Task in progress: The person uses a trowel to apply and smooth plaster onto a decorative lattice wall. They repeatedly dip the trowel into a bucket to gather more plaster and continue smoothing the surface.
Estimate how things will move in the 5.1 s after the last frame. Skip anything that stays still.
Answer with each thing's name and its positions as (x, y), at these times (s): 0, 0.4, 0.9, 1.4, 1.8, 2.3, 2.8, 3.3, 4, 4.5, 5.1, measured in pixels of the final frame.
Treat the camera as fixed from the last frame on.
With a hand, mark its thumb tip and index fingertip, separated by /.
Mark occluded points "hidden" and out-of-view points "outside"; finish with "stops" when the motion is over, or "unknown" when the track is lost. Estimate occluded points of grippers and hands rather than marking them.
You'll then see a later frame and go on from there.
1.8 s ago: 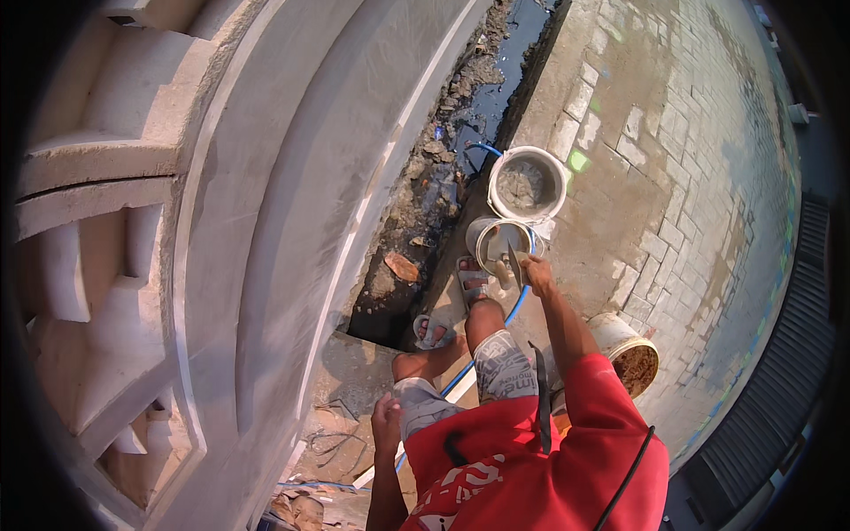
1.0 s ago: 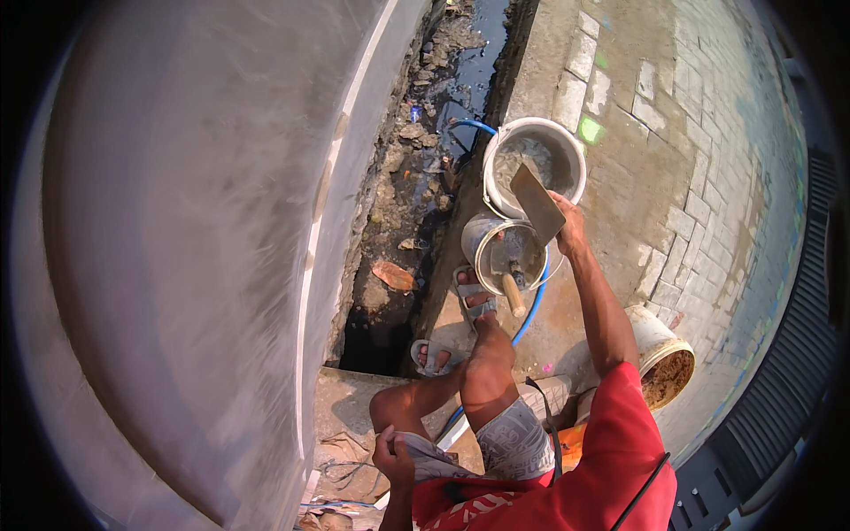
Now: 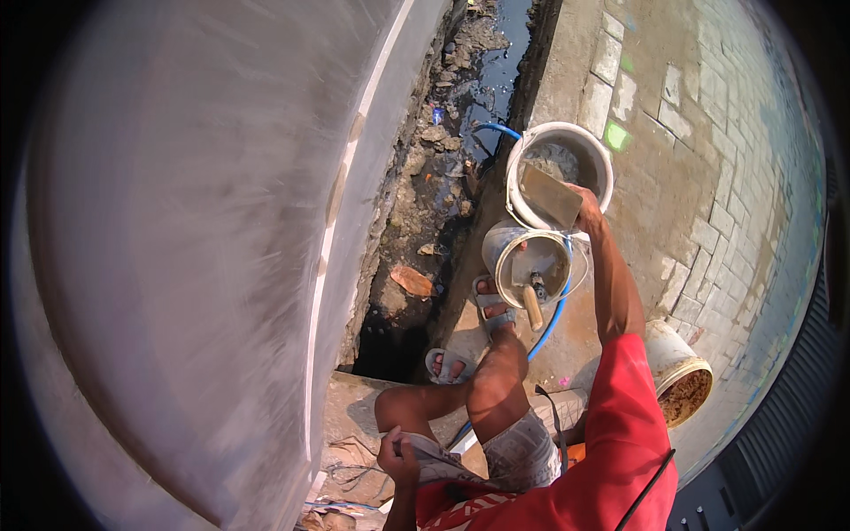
rectangular plastering trowel: (550, 196) (557, 289) hidden hidden hidden hidden hidden hidden hidden hidden hidden
left hand: (405, 439)/(398, 429) (368, 493)/(358, 480) unknown
right hand: (562, 187)/(553, 183) (585, 298)/(562, 275) unknown

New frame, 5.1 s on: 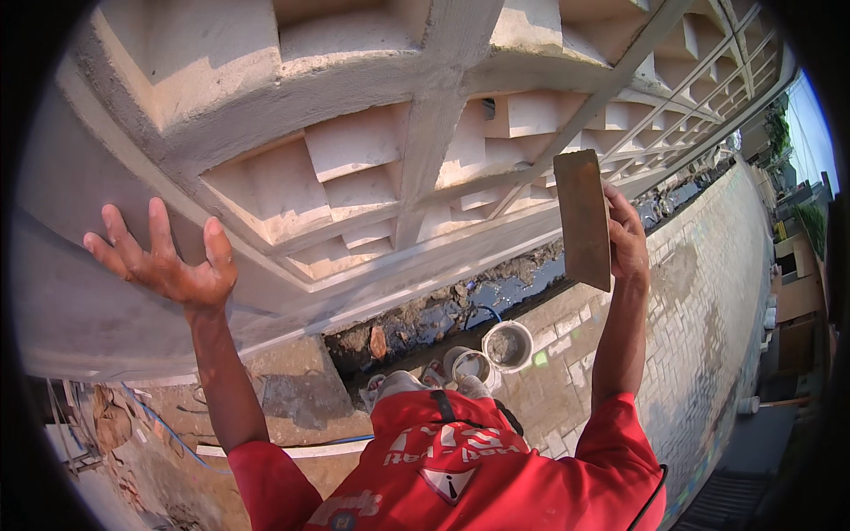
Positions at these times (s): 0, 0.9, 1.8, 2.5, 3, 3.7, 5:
rectangular plastering trowel: (583, 219) (485, 212) (480, 233) (486, 214) (538, 221) (532, 218) (488, 235)
right hand: (599, 222)/(586, 184) (483, 215)/(508, 186) (480, 244)/(497, 212) (490, 234)/(497, 201) (559, 229)/(541, 195) (547, 218)/(526, 187) (494, 241)/(503, 208)

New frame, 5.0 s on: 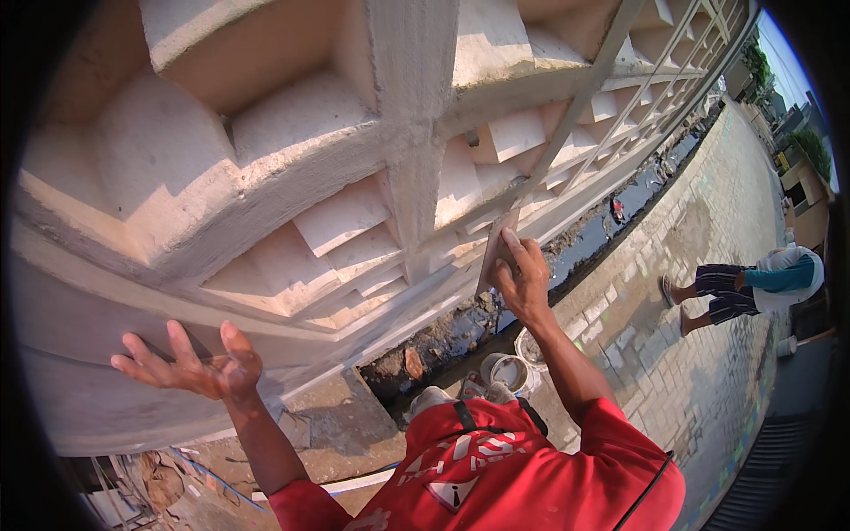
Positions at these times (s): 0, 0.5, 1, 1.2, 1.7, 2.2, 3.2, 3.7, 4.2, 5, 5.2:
rectangular plastering trowel: (498, 252) (536, 255) (543, 228) (535, 233) (537, 228) (519, 241) (489, 242) (530, 263) (535, 235) (531, 233) (550, 250)
right hand: (505, 257)/(508, 223) (544, 268)/(537, 230) (560, 227)/(536, 199) (552, 235)/(523, 209) (557, 233)/(526, 205) (527, 243)/(538, 203) (491, 245)/(507, 211) (540, 274)/(532, 234) (546, 236)/(527, 208) (540, 230)/(510, 208) (569, 258)/(534, 216)

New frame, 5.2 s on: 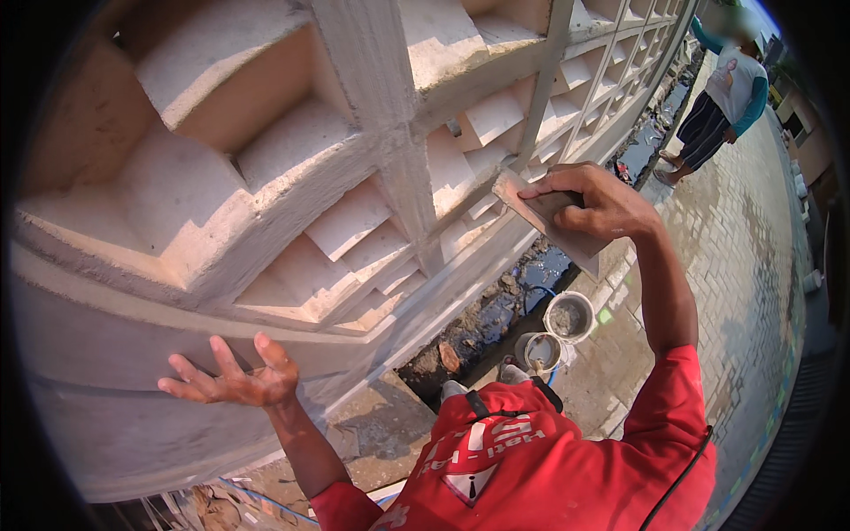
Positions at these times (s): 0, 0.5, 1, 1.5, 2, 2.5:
rectangular plastering trowel: (550, 220) (519, 204) (508, 215) (500, 207) (497, 204) (517, 257)
left hand: (254, 336)/(213, 330) (245, 333)/(205, 331) (237, 336)/(197, 334) (236, 338)/(196, 338) unknown
right hand: (569, 224)/(529, 192) (529, 208)/(532, 172) (512, 217)/(518, 184) (500, 216)/(510, 181) (495, 215)/(504, 181) (530, 254)/(512, 219)

